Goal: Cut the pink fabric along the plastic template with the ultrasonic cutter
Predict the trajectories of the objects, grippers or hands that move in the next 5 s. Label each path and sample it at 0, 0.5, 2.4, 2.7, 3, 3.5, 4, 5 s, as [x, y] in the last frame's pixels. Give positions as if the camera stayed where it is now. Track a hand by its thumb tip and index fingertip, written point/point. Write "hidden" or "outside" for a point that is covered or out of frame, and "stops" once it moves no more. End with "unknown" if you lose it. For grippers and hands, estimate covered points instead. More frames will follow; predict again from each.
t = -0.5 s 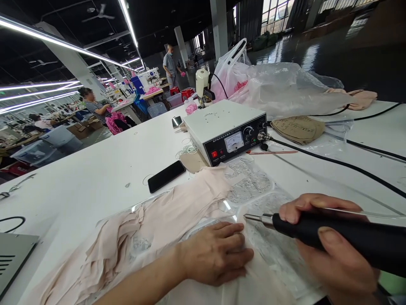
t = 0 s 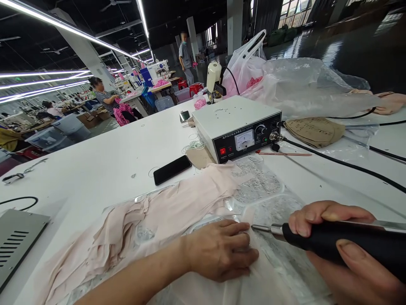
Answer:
black ultrasonic cutter with metal tip: [333, 241] [333, 241] hidden [348, 271] [346, 270] [347, 268] [346, 266] [341, 268]

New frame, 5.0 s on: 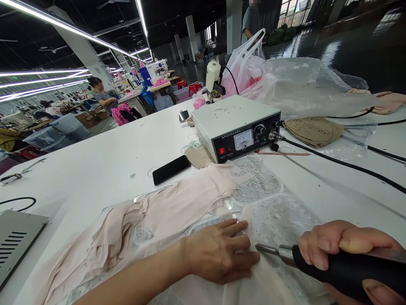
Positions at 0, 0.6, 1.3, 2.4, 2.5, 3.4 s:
black ultrasonic cutter with metal tip: [338, 268] [337, 258] [334, 250] [331, 250] [331, 250] [329, 246]
right hand: [369, 272]/[355, 261] [359, 266]/[347, 246] [341, 247]/[334, 237] [346, 251]/[337, 238] [345, 253]/[342, 244] [343, 247]/[336, 238]

